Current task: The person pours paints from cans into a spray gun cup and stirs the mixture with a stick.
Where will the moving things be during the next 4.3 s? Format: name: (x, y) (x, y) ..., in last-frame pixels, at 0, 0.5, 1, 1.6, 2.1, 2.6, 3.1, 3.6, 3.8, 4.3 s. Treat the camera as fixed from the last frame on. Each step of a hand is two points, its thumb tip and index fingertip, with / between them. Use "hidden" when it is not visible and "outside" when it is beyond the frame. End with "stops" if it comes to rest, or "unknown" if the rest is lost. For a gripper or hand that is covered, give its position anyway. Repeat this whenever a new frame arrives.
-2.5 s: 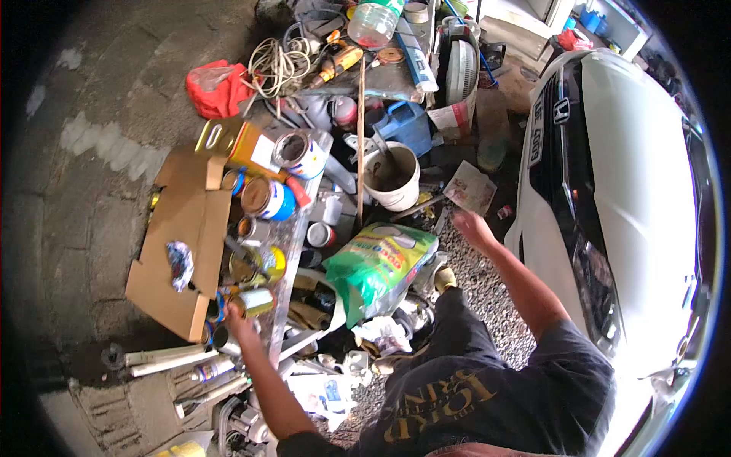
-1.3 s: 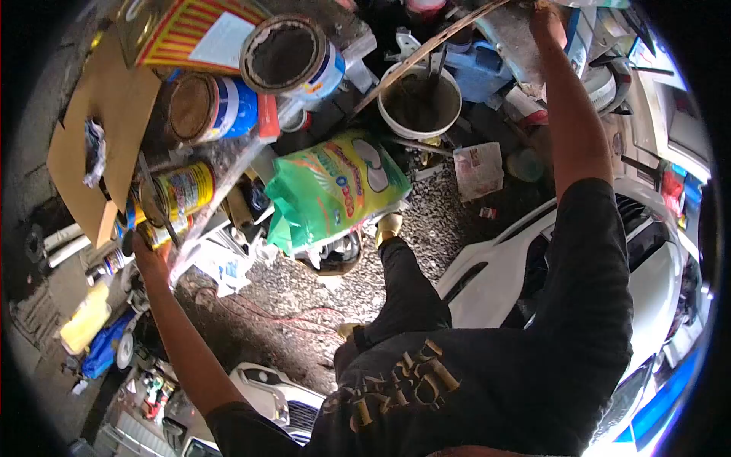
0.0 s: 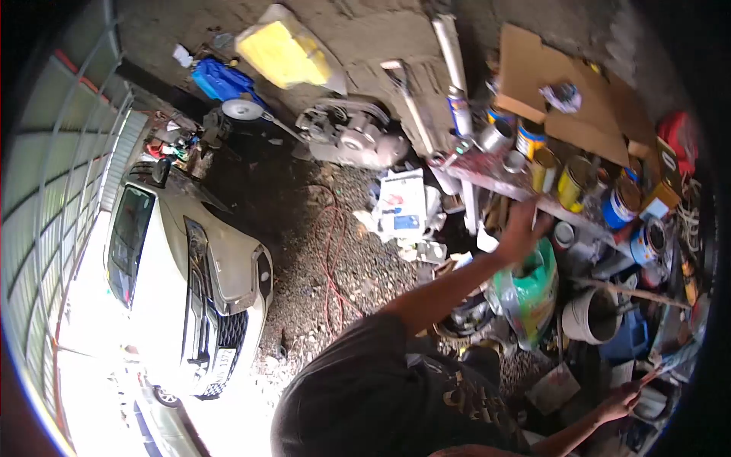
red-handled screwdriver: (651, 375) (385, 288) (306, 276) (333, 288) (330, 285) (348, 289) (338, 291) (315, 301) (310, 301) (196, 278)
left hand: (544, 225)/(535, 198) (364, 262)/(381, 257) (307, 280)/(316, 282) (338, 300)/(356, 302) (339, 313)/(360, 317) (355, 320)/(370, 324) (320, 283)/(333, 289) (306, 299)/(320, 303) (305, 302)/(321, 306) (189, 280)/(199, 274)
right hand: (634, 387)/(639, 381) (391, 309)/(396, 313) (324, 304)/(329, 293) (362, 322)/(367, 321) (371, 327)/(359, 342) (366, 331)/(368, 330) (371, 335)/(375, 335) (357, 346)/(359, 339) (352, 347)/(345, 341) (364, 353)/(361, 351)

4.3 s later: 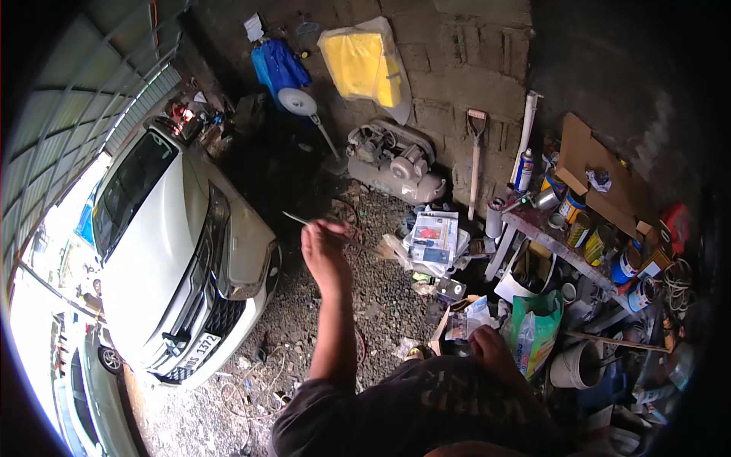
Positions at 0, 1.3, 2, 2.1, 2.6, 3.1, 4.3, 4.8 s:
red-handled screwdriver: (320, 226) (423, 240) (469, 282) (473, 291) hidden hidden hidden (539, 294)
left hand: (311, 225)/(325, 223) (411, 225)/(431, 223) (447, 286)/(453, 279) (451, 290)/(456, 287) (451, 361)/(458, 358) (468, 366)/(472, 362) (510, 337)/(515, 336) (543, 296)/(545, 293)
right hand: (475, 340)/(475, 337) (469, 294)/(471, 272) (496, 290)/(498, 282) (496, 297)/(500, 289) (481, 374)/(483, 364) (501, 350)/(503, 340) (524, 325)/(530, 322) (532, 349)/(532, 344)

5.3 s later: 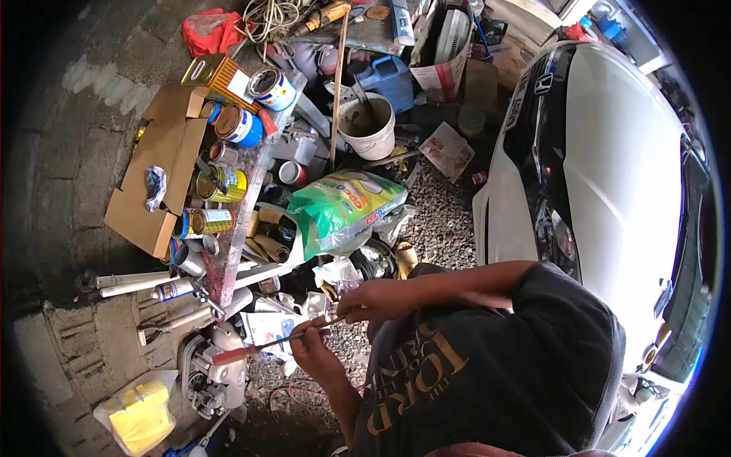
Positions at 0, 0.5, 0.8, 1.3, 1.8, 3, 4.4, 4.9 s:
red-handled screwdriver: (278, 340) (272, 356) (276, 372) (289, 395) (251, 411) (156, 256) hidden hidden
left hand: (306, 328)/(308, 323) (309, 341)/(302, 331) (314, 351)/(306, 343) (322, 362)/(316, 360) (266, 382)/(262, 377) (181, 232)/(179, 230) unknown
right hand: (349, 323)/(341, 315) (345, 329)/(345, 325) (345, 336)/(345, 335) (352, 337)/(356, 333) (400, 300)/(406, 292) (411, 261)/(422, 245) unknown

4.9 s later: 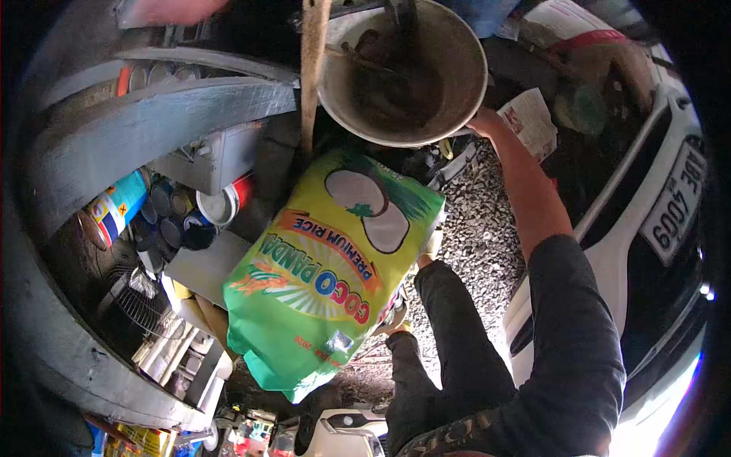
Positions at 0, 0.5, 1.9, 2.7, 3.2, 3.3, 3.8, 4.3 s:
blue-handled claw hammer: hidden (538, 119) hidden hidden hidden hidden hidden (501, 311)

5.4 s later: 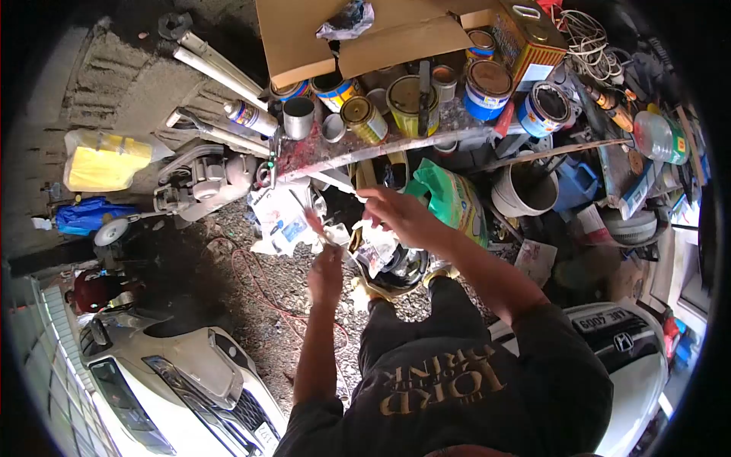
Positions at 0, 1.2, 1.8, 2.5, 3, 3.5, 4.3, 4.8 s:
small gold can with white label: (364, 120) (364, 120) (364, 120) (359, 121) (371, 193) (453, 325) (354, 276) (270, 320)
spray gun with metal cup: (298, 118) (298, 118) (298, 118) (298, 118) (298, 118) (307, 115) (318, 278) (308, 308)
left hand: (339, 250)/(336, 252) (315, 327)/(314, 324) (334, 346)/(335, 344) (337, 356)/(339, 354) (305, 279)/(291, 269) (295, 143)/(294, 145) (300, 305)/(297, 282) (291, 342)/(284, 317)
right hand: (372, 208)/(363, 202) (449, 127)/(452, 122) (381, 178)/(394, 151) (347, 141)/(373, 106) (353, 215)/(384, 176) (428, 327)/(468, 318) (351, 294)/(356, 256) (300, 320)/(233, 304)

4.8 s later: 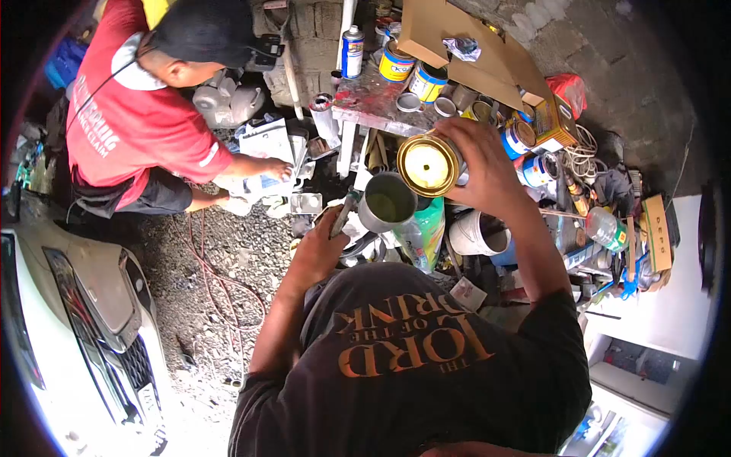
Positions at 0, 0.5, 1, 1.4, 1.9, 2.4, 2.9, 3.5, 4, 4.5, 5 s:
small gold can with white label: (433, 165) (426, 190) (426, 190) (430, 192) (421, 205) (433, 206) (431, 201) (436, 198) (440, 203) (457, 201) (463, 187)
spray gun with metal cup: (387, 202) (385, 217) (394, 215) (395, 215) (394, 223) (399, 223) (398, 222) (402, 220) (406, 222) (418, 221) (417, 208)
left hand: (343, 236)/(339, 210) (340, 253)/(337, 221) (343, 251)/(339, 220) (348, 248)/(342, 216) (353, 252)/(346, 216) (352, 253)/(349, 219) (352, 252)/(347, 218) (355, 247)/(351, 216) (360, 248)/(356, 216) (373, 242)/(371, 212) (375, 232)/(370, 202)
right hand: (448, 180)/(441, 124) (456, 204)/(418, 151) (471, 203)/(409, 158) (473, 197)/(412, 157) (457, 189)/(416, 172) (463, 196)/(426, 177) (476, 198)/(425, 172) (475, 185)/(432, 167) (477, 196)/(439, 174) (494, 200)/(460, 174) (476, 214)/(477, 156)

